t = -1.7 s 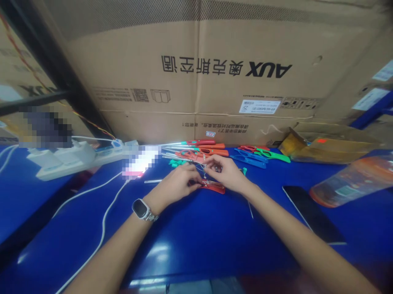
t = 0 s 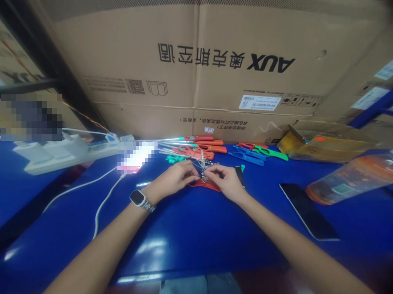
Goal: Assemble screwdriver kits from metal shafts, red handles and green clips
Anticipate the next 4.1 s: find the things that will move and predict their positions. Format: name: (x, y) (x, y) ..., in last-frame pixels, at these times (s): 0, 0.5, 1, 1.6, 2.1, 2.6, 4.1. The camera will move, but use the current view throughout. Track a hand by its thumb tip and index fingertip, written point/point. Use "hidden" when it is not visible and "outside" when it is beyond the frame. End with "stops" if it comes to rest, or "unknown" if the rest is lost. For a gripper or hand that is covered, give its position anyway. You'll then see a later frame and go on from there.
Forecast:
right hand: (205, 173)/(204, 174) (204, 176)/(203, 178) (205, 175)/(203, 177) (205, 177)/(203, 179) (203, 181)/(202, 182) (203, 183)/(202, 183) (208, 182)/(205, 184)

